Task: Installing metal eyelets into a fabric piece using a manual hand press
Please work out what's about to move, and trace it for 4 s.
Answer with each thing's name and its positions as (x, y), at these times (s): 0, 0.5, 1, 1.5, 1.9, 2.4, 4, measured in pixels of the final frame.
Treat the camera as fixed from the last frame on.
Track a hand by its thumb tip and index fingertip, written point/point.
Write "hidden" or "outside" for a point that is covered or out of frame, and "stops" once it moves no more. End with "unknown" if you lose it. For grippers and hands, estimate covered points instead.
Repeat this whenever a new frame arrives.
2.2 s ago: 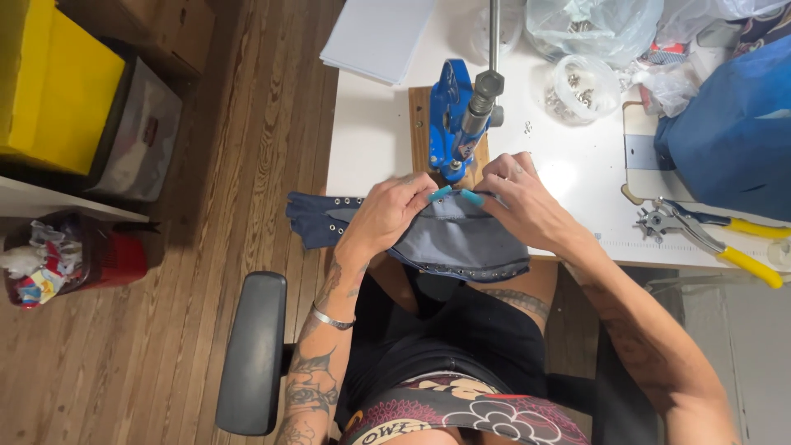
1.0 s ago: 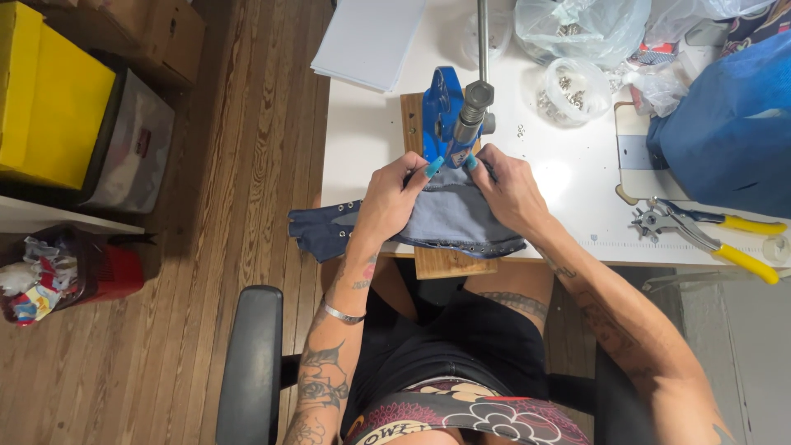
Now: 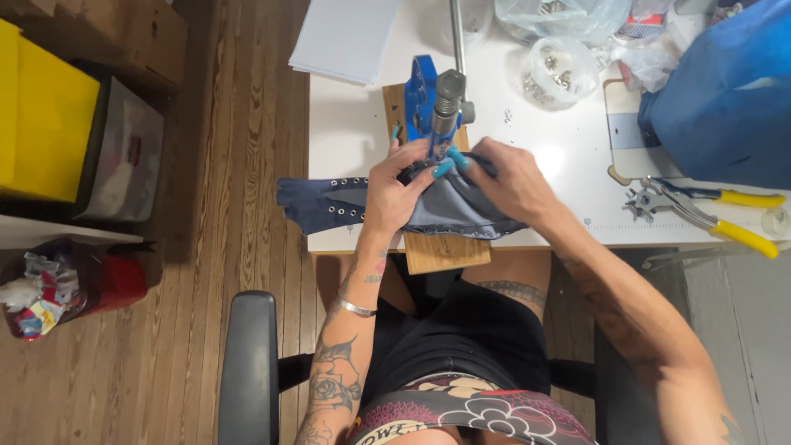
right hand: (467, 164)/(473, 160) (477, 120)/(482, 106) (476, 116)/(483, 110) (462, 158)/(466, 159) (429, 169)/(434, 169) (422, 168)/(436, 170) (428, 161)/(435, 162)

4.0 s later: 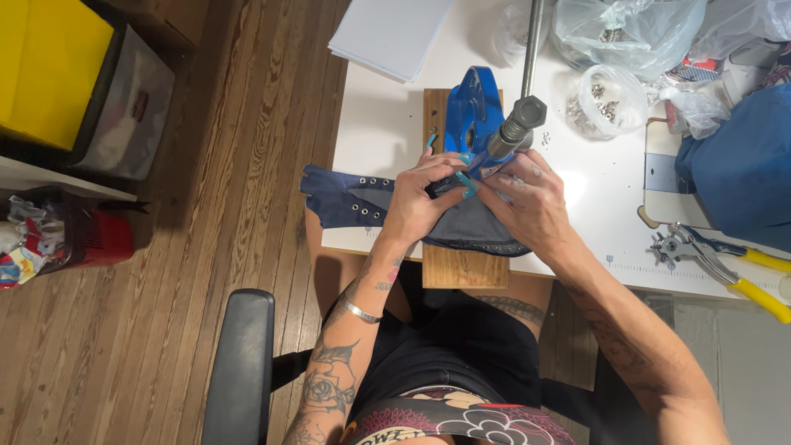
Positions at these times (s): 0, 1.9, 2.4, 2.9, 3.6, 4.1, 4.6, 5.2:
blue denim fabric piece with eyelets: (439, 218) (430, 219) (432, 212) (456, 211) (446, 222) (448, 226) (440, 252) (445, 252)
metal lever of the hand press: (533, 43) (570, 227) (601, 231) (575, 128) (553, 38) stops
left hand: (472, 188)/(469, 168) (601, 306)/(563, 259) outside/(668, 391) unknown
right hand: (471, 177)/(478, 178) (479, 189)/(486, 176) (484, 185)/(502, 185) (526, 173)/(526, 151) (505, 185)/(519, 166) (519, 182)/(524, 167) (526, 225)/(525, 217) (600, 98)/(620, 101)

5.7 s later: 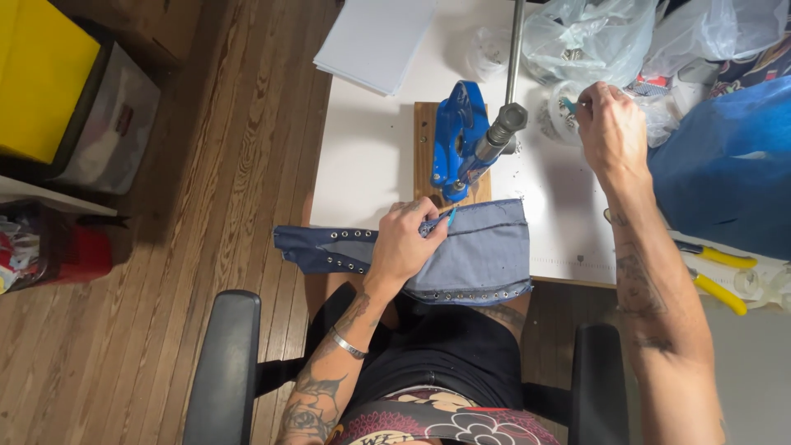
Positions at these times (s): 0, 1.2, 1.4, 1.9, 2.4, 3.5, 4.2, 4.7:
clear plastic tub of eyelets: (573, 111) (573, 111) (610, 89) (591, 105) (596, 107) (595, 117) stops
left hand: (445, 218)/(433, 223) (444, 219)/(431, 224) (447, 218)/(433, 224) (447, 218)/(433, 225) (450, 218)/(432, 224) (452, 219)/(433, 224) (448, 218)/(438, 221) (444, 197)/(442, 207)
right hand: (582, 108)/(587, 106) (552, 132)/(561, 102) (588, 123)/(595, 84) (591, 116)/(594, 114) (588, 114)/(592, 115) (466, 179)/(469, 180) (493, 193)/(492, 178) (486, 199)/(491, 206)

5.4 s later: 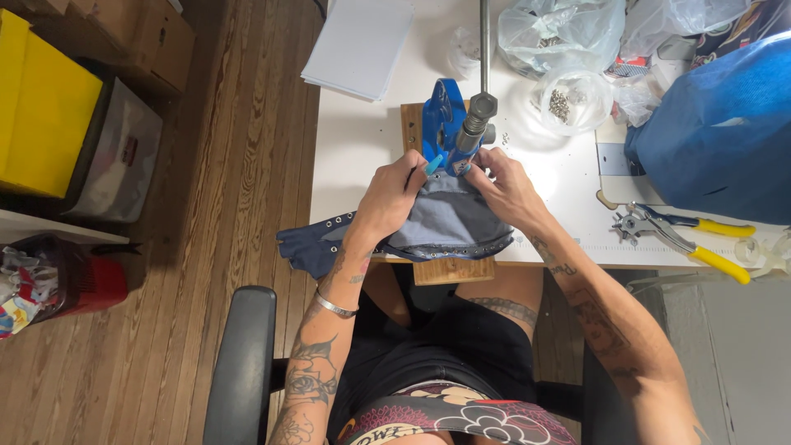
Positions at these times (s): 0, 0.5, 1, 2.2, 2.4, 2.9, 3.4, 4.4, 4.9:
blue denim fabric piece with eyelets: (418, 224) (419, 222) (426, 219) (433, 219) (430, 219) (431, 219) (424, 219) (417, 219) (418, 221)
left hand: (426, 161)/(422, 182) (426, 168)/(425, 174) (461, 181)/(454, 172) (460, 187)/(450, 177) (458, 185)/(448, 174) (460, 188)/(450, 176) (458, 186)/(449, 171) stops
right hand: (462, 164)/(473, 177) (461, 172)/(473, 172) (468, 177)/(477, 177) (481, 139)/(498, 141) (483, 127)/(499, 136) (487, 155)/(487, 130) (486, 172)/(487, 175) (448, 182)/(457, 179) (447, 182)/(459, 180)

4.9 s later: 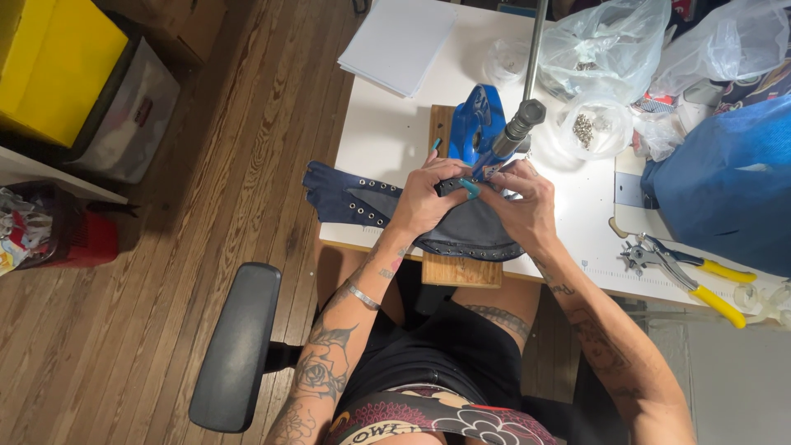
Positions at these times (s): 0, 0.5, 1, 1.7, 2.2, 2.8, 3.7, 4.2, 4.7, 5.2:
metal lever of the hand press: (535, 47) (535, 47) (535, 47) (535, 47) (535, 47) (535, 47) (535, 47) (559, 64) (588, 84) (571, 168)
right hand: (472, 185)/(484, 185) (474, 184)/(488, 187) (485, 189)/(500, 171) (470, 179)/(486, 182) (466, 184)/(482, 170) (463, 189)/(484, 170) outside unknown

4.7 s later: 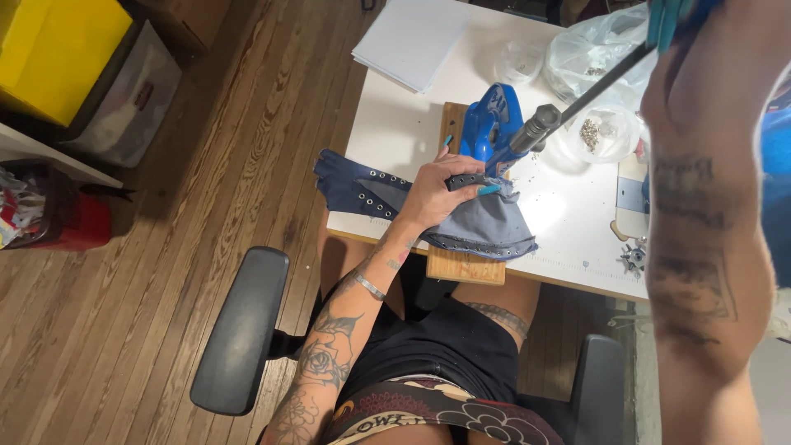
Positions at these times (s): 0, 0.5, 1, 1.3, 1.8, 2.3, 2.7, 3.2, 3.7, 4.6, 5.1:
blue denim fabric piece with eyelets: (445, 214) (445, 213) (443, 208) (442, 209) (452, 204) (457, 210) (462, 203) (458, 208) (456, 213) (471, 207) (464, 206)
metal lever of the hand press: (608, 79) (601, 151) (568, 181) (562, 178) (567, 51) stops
left hand: (485, 189)/(485, 171) (485, 189)/(485, 171) (484, 187)/(487, 168) (486, 185)/(489, 166) (490, 188)/(490, 169) (470, 166)/(457, 161) (479, 149)/(460, 170) (491, 161)/(473, 175) (493, 177)/(482, 179) (504, 173)/(493, 179) (476, 182)/(465, 178)
right hand: (698, 32)/(703, 6) (749, 123)/(682, 193) (603, 257)/(598, 278) (607, 242)/(601, 269) outside (512, 169)/(519, 170) (520, 168)/(515, 182) (515, 175)/(514, 190) (513, 179)/(513, 194) (516, 173)/(512, 190) (518, 167)/(514, 178)

